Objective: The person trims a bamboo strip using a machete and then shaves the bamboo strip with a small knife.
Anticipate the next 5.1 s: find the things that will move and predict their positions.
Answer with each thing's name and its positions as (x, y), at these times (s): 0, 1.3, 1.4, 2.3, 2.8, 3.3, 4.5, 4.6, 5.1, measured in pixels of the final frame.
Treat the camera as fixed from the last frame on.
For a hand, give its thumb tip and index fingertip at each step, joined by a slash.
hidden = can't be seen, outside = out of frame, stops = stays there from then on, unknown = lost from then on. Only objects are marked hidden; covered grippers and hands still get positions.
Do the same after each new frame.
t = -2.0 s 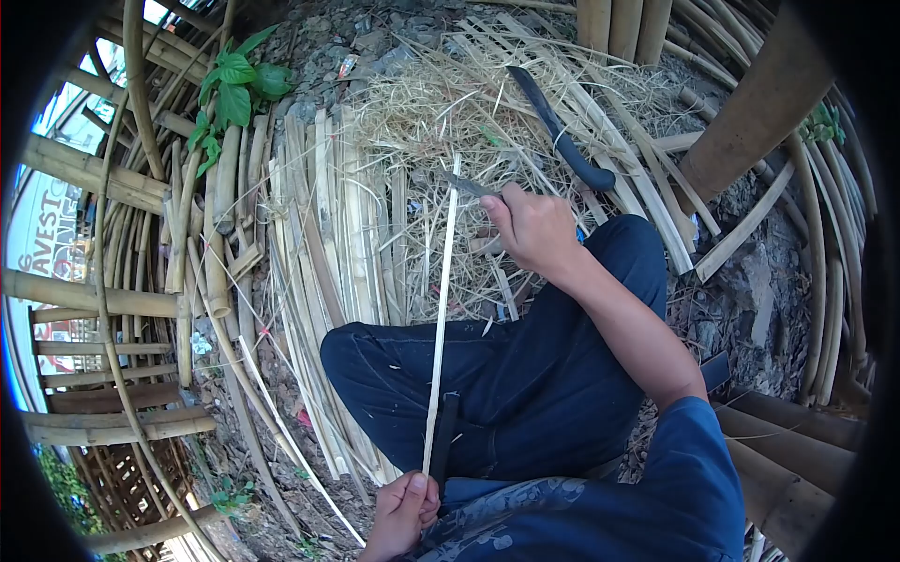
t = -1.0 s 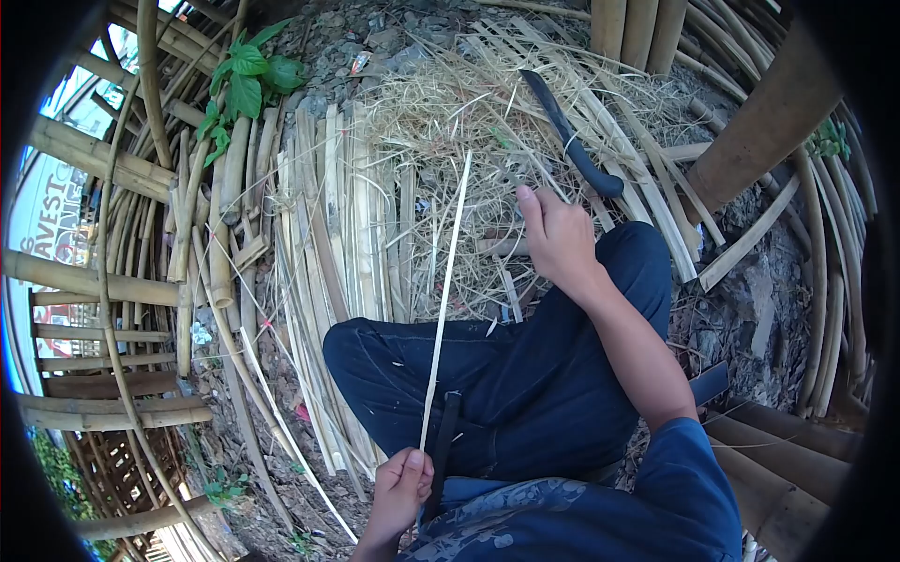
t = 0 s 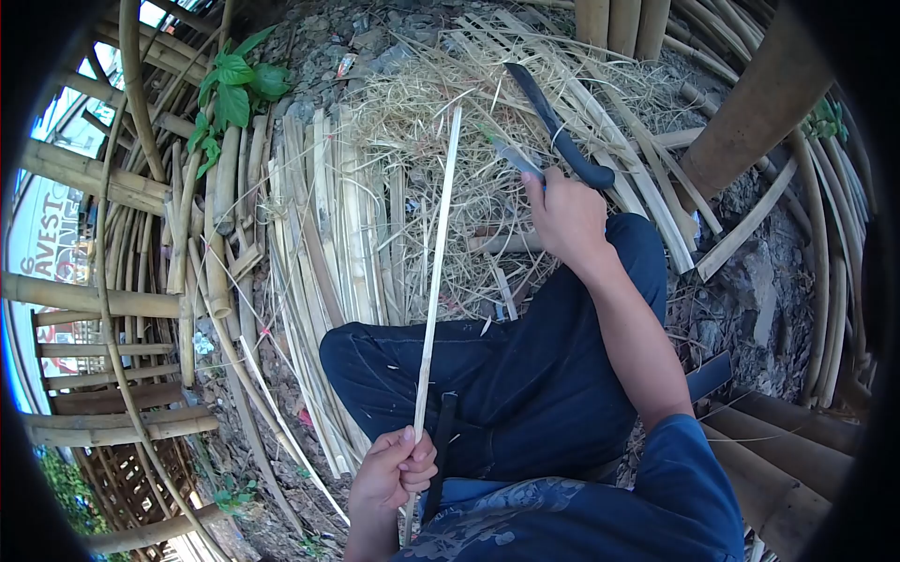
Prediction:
thin pale bamboo strip: (433, 309) (414, 332) (405, 335) (398, 357) (407, 394) (447, 346) (294, 164) (321, 163) (372, 169)
small knife with blue handle: (536, 171) (511, 192) (548, 216) (422, 398) (451, 393) (485, 243) (449, 246) (424, 237) (409, 317)
left hand: (405, 423)/(414, 457) (399, 416)/(400, 441) (396, 415)/(398, 439) (394, 416)/(415, 439) (403, 429)/(424, 458) (430, 401)/(451, 402) (330, 256)/(350, 251) (349, 273)/(370, 270) (395, 336)/(419, 343)
right hand: (527, 182)/(547, 191) (519, 221)/(524, 214) (538, 249)/(537, 244) (411, 414)/(431, 385) (426, 427)/(444, 391) (447, 266)/(464, 281) (426, 244)/(432, 258) (428, 242)/(443, 255) (401, 330)/(437, 306)

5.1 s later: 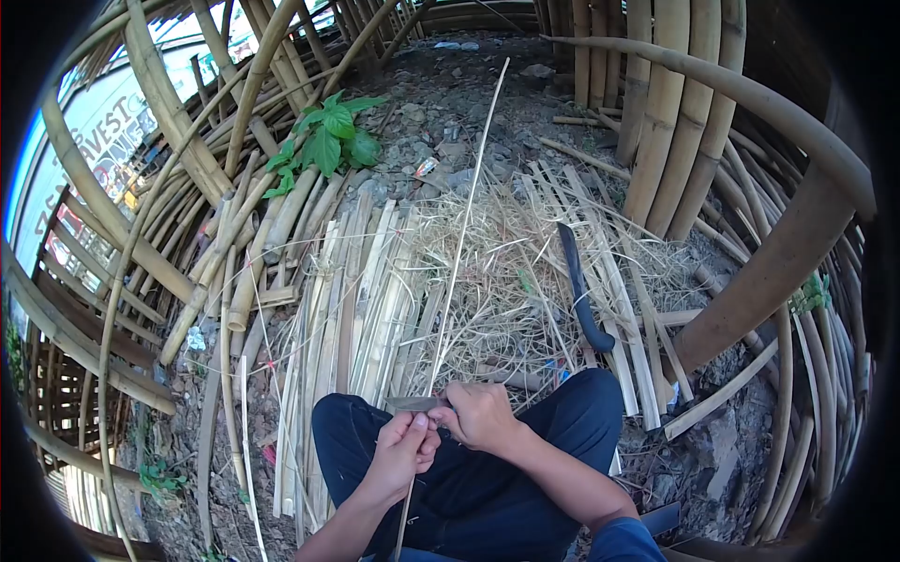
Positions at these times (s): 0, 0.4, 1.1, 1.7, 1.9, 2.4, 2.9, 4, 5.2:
thin pale bamboo strip: (450, 292) (443, 335) (446, 345) (451, 347) (455, 353) (462, 347) (443, 326) (436, 366) (461, 364)
small knife with blue handle: (436, 405) (440, 414) (447, 408) (459, 394) (462, 399) (501, 334) (509, 266) (552, 252) (510, 299)
left hand: (422, 414)/(436, 426) (424, 424)/(435, 439) (430, 424)/(439, 439) (431, 432)/(439, 449) (431, 437)/(437, 455) (406, 457)/(410, 477) (388, 425)/(390, 445) (328, 539)/(332, 557) (421, 444)/(426, 445)
right hand: (428, 411)/(458, 405) (425, 425)/(454, 407) (430, 420)/(466, 403) (443, 408)/(481, 394) (446, 409)/(483, 392) (487, 335)/(516, 337) (501, 267)/(522, 277) (558, 253)/(563, 273) (498, 288)/(485, 312)

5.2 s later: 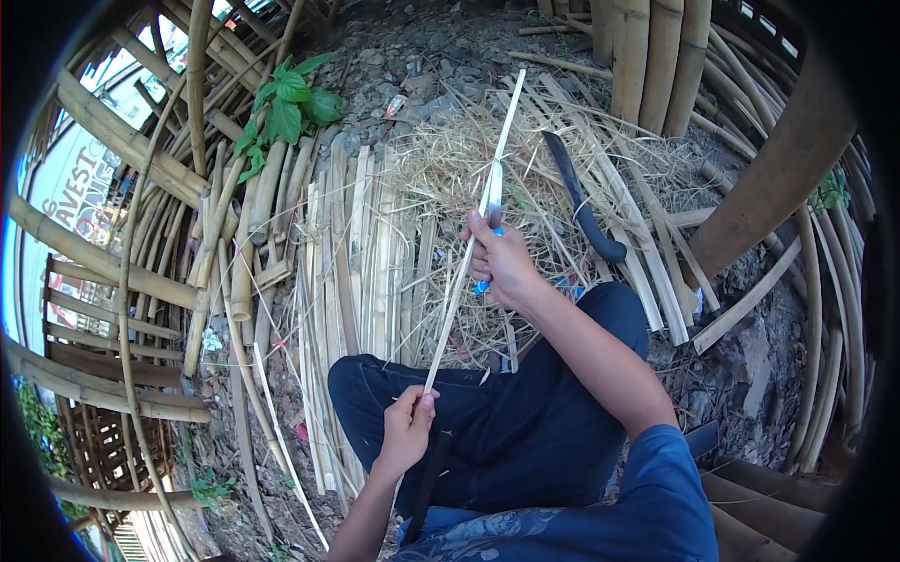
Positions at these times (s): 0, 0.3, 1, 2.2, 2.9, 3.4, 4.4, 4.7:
thin pale bamboo strip: (454, 302) (446, 298) (406, 291) (428, 302) (428, 319) (418, 316) (421, 318) (423, 322)
small knife with blue handle: (494, 219) (489, 228) (409, 345) (458, 245) (449, 287) (432, 313) (445, 283) (440, 296)
left hand: (431, 397)/(437, 396) (419, 387)/(430, 388) (396, 362)/(409, 380) (411, 397)/(422, 421) (404, 424)/(415, 448) (401, 424)/(413, 447) (403, 432)/(414, 455) (405, 435)/(415, 456)
right hand: (477, 209)/(469, 239) (503, 199)/(462, 230) (398, 356)/(428, 335) (452, 257)/(482, 255) (435, 299)/(469, 289) (428, 308)/(457, 300) (433, 295)/(467, 287) (436, 289)/(467, 284)

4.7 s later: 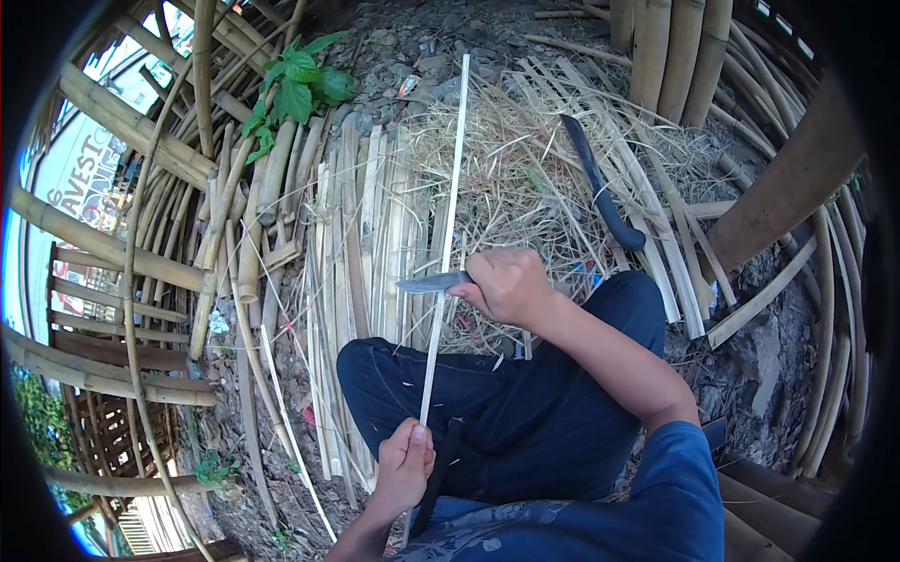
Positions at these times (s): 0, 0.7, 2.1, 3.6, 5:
thin pale bamboo strip: (440, 306) (434, 312) (428, 310) (452, 315) (456, 322)
small knife with blue handle: (460, 280) (466, 259) (471, 249) (487, 240) (483, 264)
left hand: (418, 424)/(428, 447) (415, 425)/(424, 447) (408, 433)/(419, 456) (415, 453)/(422, 476) (417, 464)/(421, 488)
right hand: (457, 272)/(488, 267) (456, 271)/(488, 268) (459, 265)/(491, 263) (481, 230)/(513, 232) (467, 279)/(500, 263)

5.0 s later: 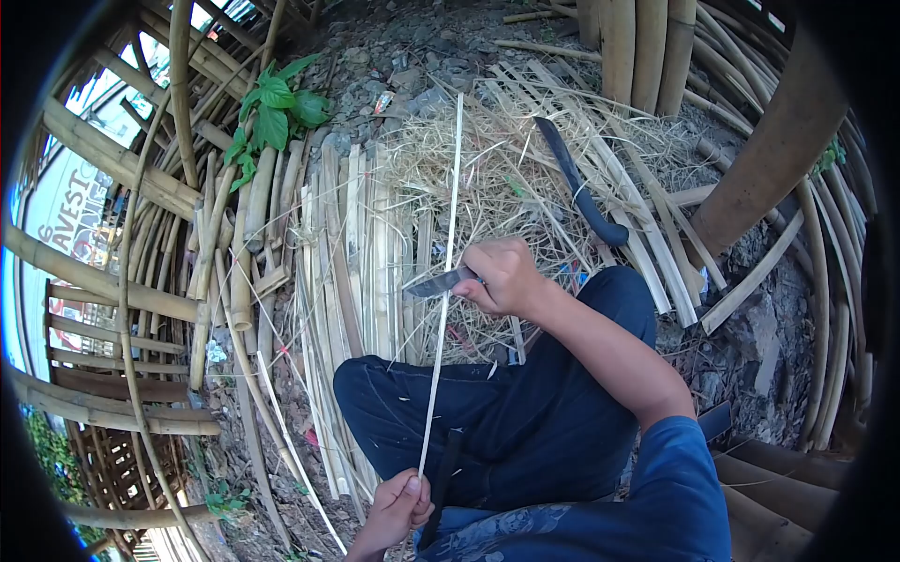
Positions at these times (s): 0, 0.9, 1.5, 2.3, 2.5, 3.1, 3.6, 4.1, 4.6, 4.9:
thin pale bamboo strip: (442, 334) (448, 345) (452, 361) (451, 374) (433, 354) (458, 345) (442, 322) (442, 342) (440, 358) (439, 367)
small knife with blue handle: (461, 275) (495, 214) (514, 186) (553, 162) (526, 179) (502, 199) (464, 237) (466, 253) (472, 257) (473, 258)
left hand: (415, 476)/(422, 500) (419, 492)/(419, 513) (407, 516)/(410, 534) (404, 511)/(408, 523) (403, 490)/(407, 501) (441, 387)/(430, 369) (449, 303)/(462, 326) (441, 329)/(456, 355) (438, 352)/(453, 380) (436, 363)/(451, 390)
right hand: (447, 292)/(479, 273) (484, 217)/(517, 220) (504, 189)/(531, 202) (546, 155)/(550, 188) (522, 167)/(506, 200) (482, 205)/(479, 227) (467, 237)/(488, 242) (452, 265)/(489, 250) (458, 269)/(494, 251) (458, 270)/(493, 250)

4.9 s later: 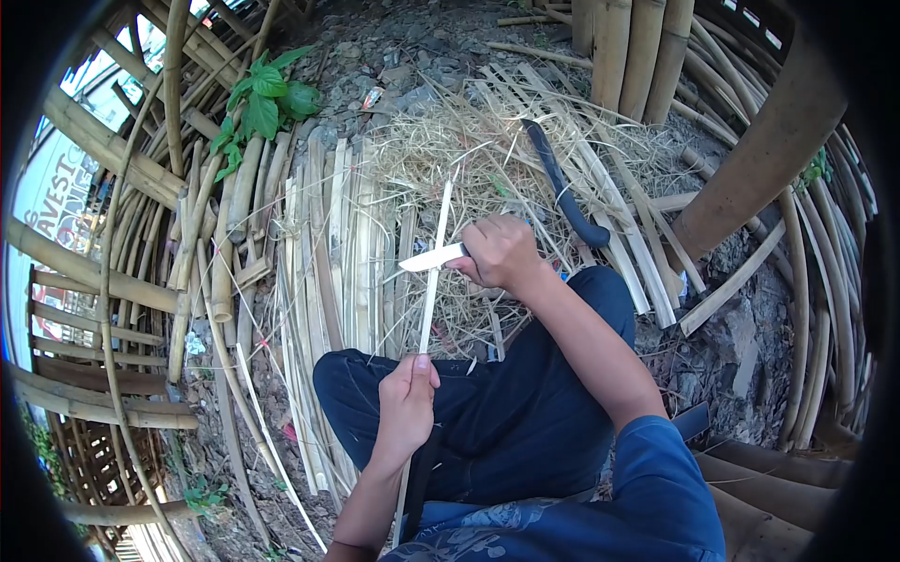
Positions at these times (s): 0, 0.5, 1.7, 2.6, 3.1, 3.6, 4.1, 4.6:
thin pale bamboo strip: (422, 358) (423, 377) (404, 375) (387, 392) (389, 402) (365, 438) (399, 379) (401, 357)
small knife with blue handle: (458, 251) (472, 214) (451, 248) (446, 243) (444, 249) (529, 162) (409, 338) (411, 369)
left hand: (420, 355)/(433, 382) (423, 387)/(436, 413) (404, 382)/(411, 388) (387, 396)/(396, 406) (389, 404)/(398, 414) (368, 443)/(383, 457) (393, 390)/(415, 415) (393, 379)/(397, 409)
right hand: (444, 263)/(478, 245) (476, 209)/(500, 217) (435, 265)/(473, 249) (430, 256)/(468, 244) (428, 260)/(465, 246) (510, 163)/(522, 189) (397, 350)/(433, 329) (402, 384)/(435, 350)

